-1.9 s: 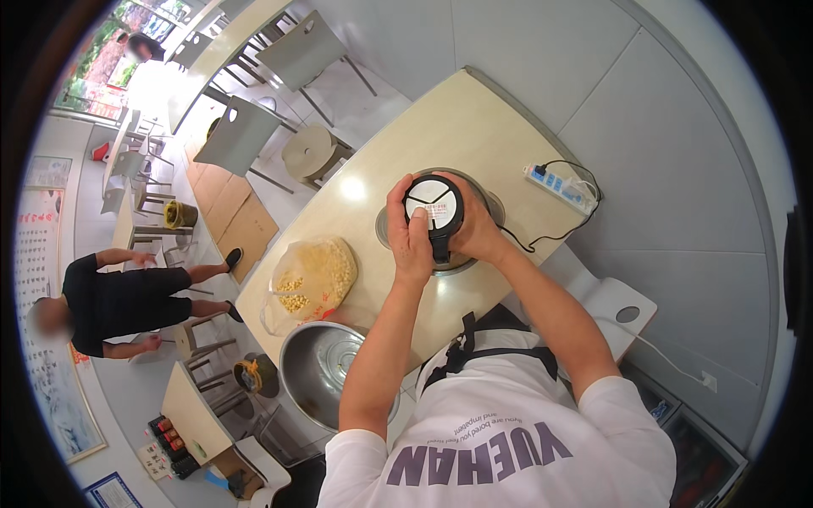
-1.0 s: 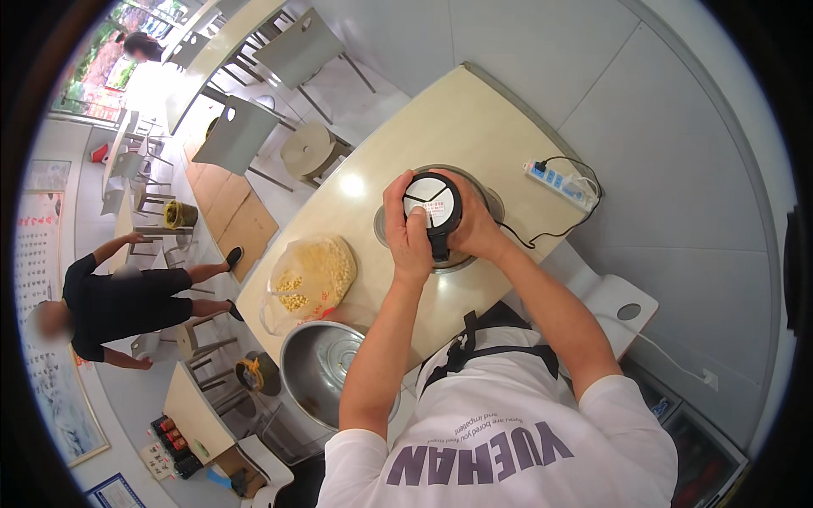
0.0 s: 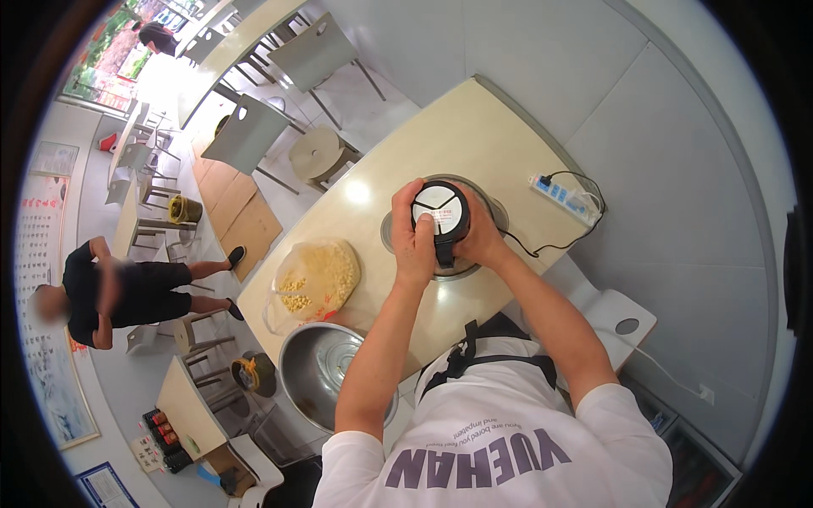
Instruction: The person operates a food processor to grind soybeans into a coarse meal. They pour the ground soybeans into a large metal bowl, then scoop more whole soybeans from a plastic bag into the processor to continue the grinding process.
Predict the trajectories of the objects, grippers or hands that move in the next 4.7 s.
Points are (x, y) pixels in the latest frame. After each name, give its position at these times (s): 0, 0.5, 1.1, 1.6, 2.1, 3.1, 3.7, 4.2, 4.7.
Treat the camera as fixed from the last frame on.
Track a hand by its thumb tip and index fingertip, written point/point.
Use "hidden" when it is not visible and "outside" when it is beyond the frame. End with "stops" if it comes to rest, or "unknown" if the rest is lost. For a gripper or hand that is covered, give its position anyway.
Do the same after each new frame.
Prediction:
left hand: (424, 219)/(419, 184) (426, 219)/(421, 184) (424, 216)/(418, 181) (426, 217)/(418, 179) (437, 210)/(413, 178) (455, 243)/(424, 178) stops
right hand: (439, 246)/(445, 185) (436, 243)/(449, 186) (438, 244)/(449, 186) (438, 243)/(448, 185) (439, 244)/(451, 185) (450, 211)/(441, 178) stops

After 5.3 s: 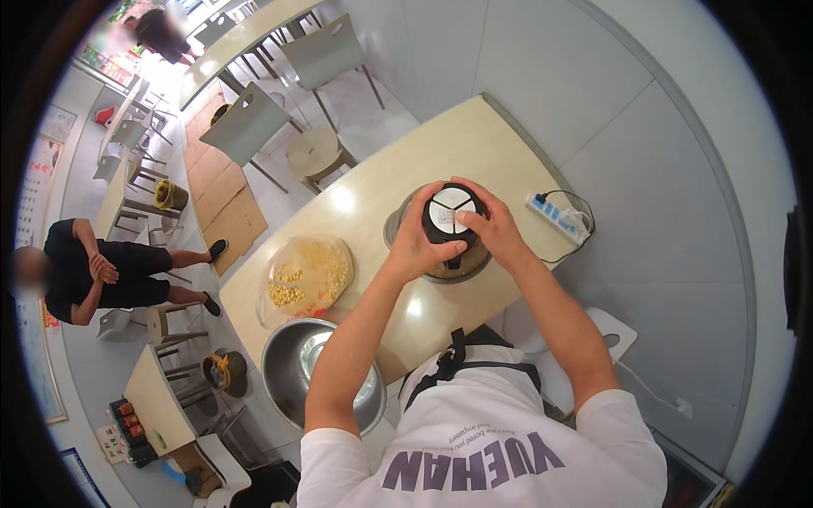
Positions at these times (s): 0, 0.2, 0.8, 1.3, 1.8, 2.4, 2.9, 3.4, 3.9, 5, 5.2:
black food processor motor unit: (452, 215) (453, 215) (454, 215) (456, 216) (465, 215) (455, 217) (458, 216) (510, 145) (503, 158) (500, 152) (500, 152)
translucent round processor lid: (445, 239) (445, 239) (445, 239) (445, 239) (445, 239) (445, 239) (445, 239) (445, 239) (441, 236) (378, 170) (372, 182)
left hand: (463, 248)/(439, 183) (466, 247)/(441, 183) (465, 247)/(441, 184) (464, 246)/(439, 182) (461, 249)/(436, 183) (416, 239)/(406, 200) (399, 225)/(401, 205) (406, 255)/(388, 237) (411, 242)/(379, 221) (341, 199)/(344, 202) (339, 214)/(342, 214)
right hand: (461, 215)/(454, 182) (461, 213)/(454, 181) (461, 213)/(453, 182) (460, 213)/(453, 182) (520, 196)/(509, 179) (455, 258)/(463, 204) (442, 253)/(460, 195) (494, 171)/(516, 137) (492, 177)/(515, 152) (482, 242)/(484, 235) (475, 244)/(476, 233)

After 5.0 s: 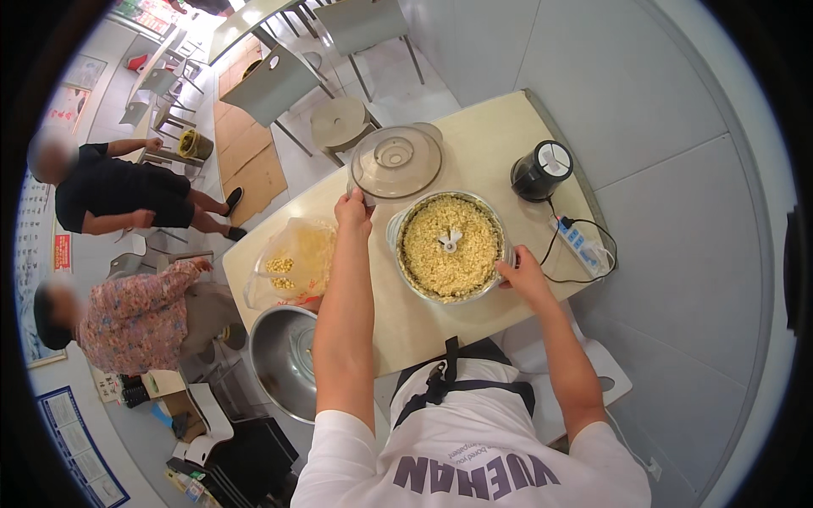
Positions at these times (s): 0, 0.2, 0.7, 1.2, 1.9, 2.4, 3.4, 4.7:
translucent round processor lid: (396, 161) (389, 173) (505, 198) stops
steel food processor bowl: (450, 248) (446, 248) (475, 253) (442, 246) (425, 264) (432, 267) (313, 318) (285, 308)
large metal mixing bowl: (297, 361) (297, 361) (297, 361) (307, 337) (349, 322) (342, 328) stops
white processor blade assembly: (450, 241) (450, 241) (476, 247) (442, 238) (424, 255) (432, 259) (318, 313) (337, 352)
plastic bag of soybeans: (293, 263) (293, 263) (293, 263) (293, 263) (293, 263) (339, 214) (220, 346) (220, 346)
left hand: (355, 185)/(358, 187) (351, 198)/(354, 199) (391, 233)/(389, 229) (369, 355)/(356, 342) (343, 321)/(342, 315) (322, 226)/(326, 215) (321, 327)/(315, 335) (352, 376)/(345, 373)
right hand: (496, 263)/(501, 253) (488, 264)/(492, 250) (527, 268)/(530, 247) (506, 246)/(502, 220) (497, 251)/(486, 222) (503, 261)/(495, 234) (327, 288)/(323, 277) (322, 323)/(321, 326)

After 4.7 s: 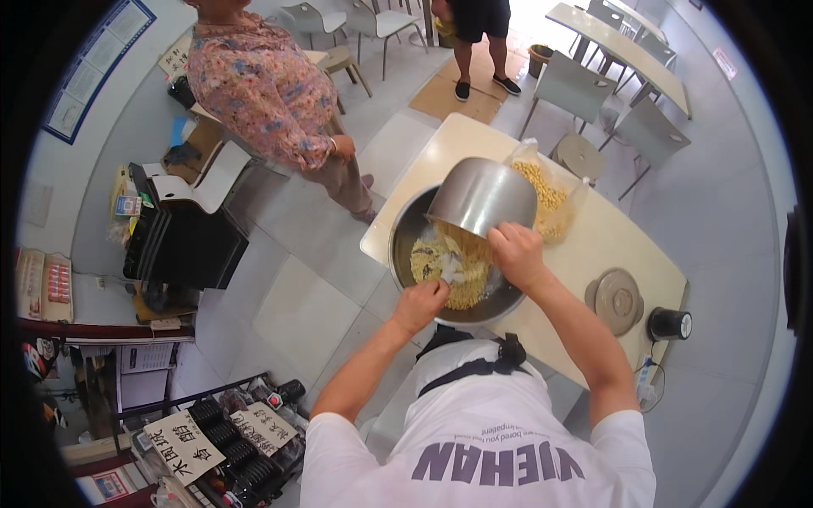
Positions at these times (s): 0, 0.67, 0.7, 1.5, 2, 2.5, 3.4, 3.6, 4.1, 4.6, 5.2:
steel food processor bowl: (483, 203) (478, 190) (481, 194) (478, 182) (501, 166) (510, 162) (489, 176) (487, 170) (518, 185) (501, 184) (488, 179)
white processor blade assembly: (448, 268) (458, 278) (462, 283) (464, 266) (450, 252) (474, 231) (452, 249) (445, 246) (455, 259) (477, 275) (477, 275)
left hand: (442, 295)/(441, 287) (447, 301)/(451, 290) (449, 303)/(453, 292) (450, 281)/(454, 272) (435, 264)/(432, 259) (456, 241)/(453, 239) (432, 257)/(428, 252) (429, 260)/(424, 254) (433, 277)/(438, 269) (484, 188)/(485, 166) (533, 198)/(537, 195)
right hand: (496, 241)/(499, 243) (489, 236)/(493, 235) (487, 233)/(492, 232) (490, 228)/(495, 231) (530, 208)/(531, 210) (539, 203)/(543, 208) (515, 226)/(516, 228) (517, 217)/(518, 221) (575, 190)/(580, 181) (560, 179)/(562, 164) (554, 182)/(554, 171)

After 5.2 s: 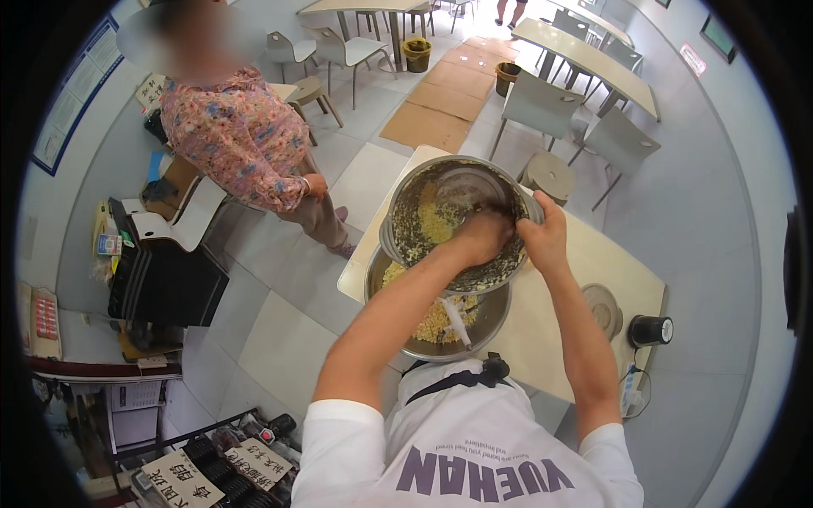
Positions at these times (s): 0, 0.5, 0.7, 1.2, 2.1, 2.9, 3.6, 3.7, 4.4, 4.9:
steel food processor bowl: (459, 222) (470, 221) (468, 215) (459, 205) (441, 220) (459, 235) (462, 225) (467, 239) (457, 231) (471, 234)
left hand: (505, 233)/(508, 230) (463, 213)/(464, 194) (480, 221)/(483, 217) (483, 244)/(482, 241) (472, 248)/(473, 245) (445, 277)/(456, 258) (472, 276)/(479, 258) (445, 274)/(452, 258) (480, 213)/(478, 198) (488, 237)/(494, 228)
right hand: (523, 220)/(523, 208) (529, 214)/(531, 206) (522, 221)/(527, 217) (505, 216)/(513, 220) (492, 230)/(497, 233) (501, 218)/(503, 207) (518, 233)/(517, 192) (517, 232)/(505, 191) (515, 238)/(515, 199) (532, 230)/(527, 192)

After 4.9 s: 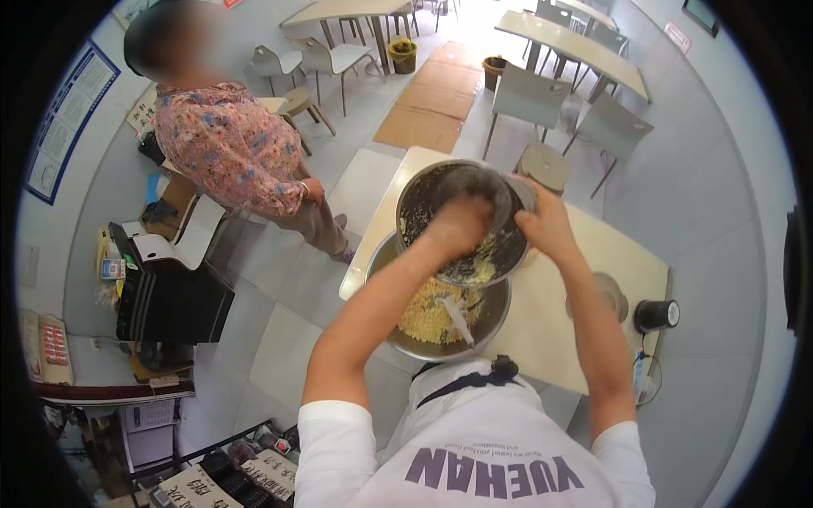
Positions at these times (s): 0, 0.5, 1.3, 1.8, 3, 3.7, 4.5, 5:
steel food processor bowl: (462, 222) (455, 214) (422, 209) (417, 204) (418, 191) (477, 197) (564, 308) (549, 306)
white processor blade assembly: (455, 314) (455, 314) (455, 314) (455, 314) (455, 314) (455, 314) (453, 294) (430, 276)
left hand: (480, 225)/(486, 216) (433, 221)/(435, 207) (461, 238)/(466, 223) (419, 254)/(417, 233) (415, 226)/(409, 213) (423, 283)/(429, 277) (443, 307)/(442, 298) (413, 276)/(407, 273)
right hand: (524, 211)/(514, 174) (503, 193)/(481, 163) (479, 226)/(461, 187) (467, 230)/(457, 188) (471, 228)/(458, 187) (536, 228)/(547, 195) (571, 348)/(580, 338) (564, 341)/(574, 329)

